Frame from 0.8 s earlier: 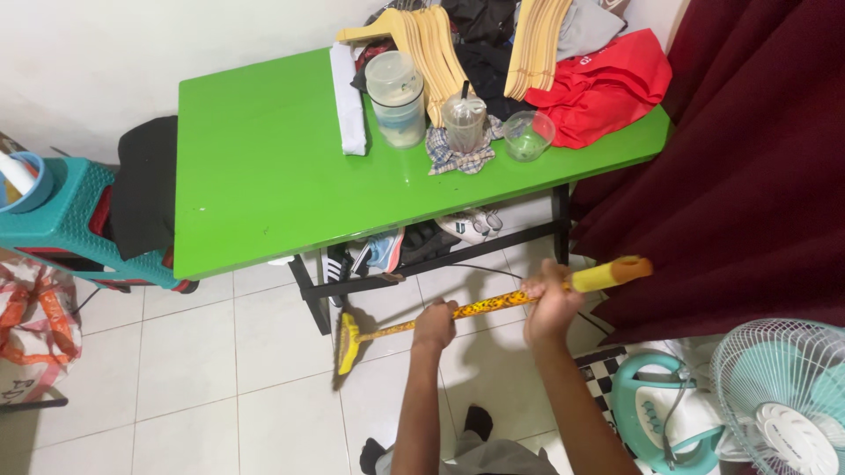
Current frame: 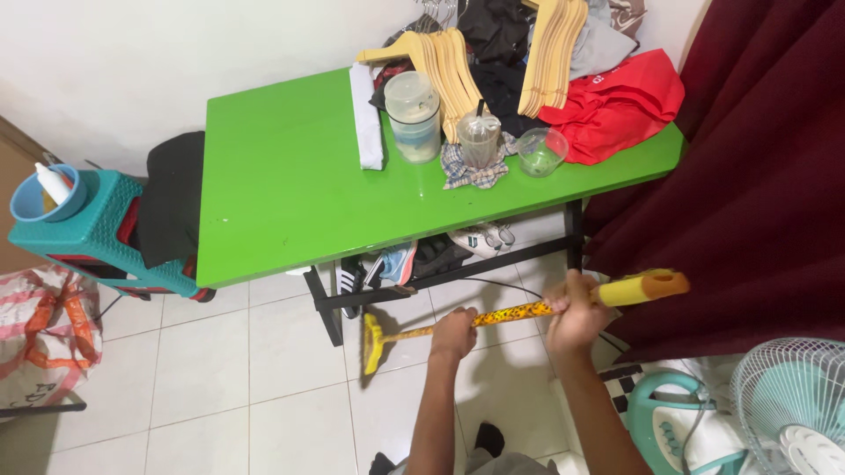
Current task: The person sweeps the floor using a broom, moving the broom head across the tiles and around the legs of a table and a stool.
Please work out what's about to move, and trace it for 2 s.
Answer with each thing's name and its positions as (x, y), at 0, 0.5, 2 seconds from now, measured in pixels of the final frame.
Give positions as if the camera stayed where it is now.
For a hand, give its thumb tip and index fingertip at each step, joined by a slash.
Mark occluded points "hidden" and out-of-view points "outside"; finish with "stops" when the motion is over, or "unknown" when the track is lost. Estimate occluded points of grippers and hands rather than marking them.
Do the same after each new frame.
right hand: (571, 273)/(574, 291) (547, 283)/(547, 303) (554, 279)/(556, 303)

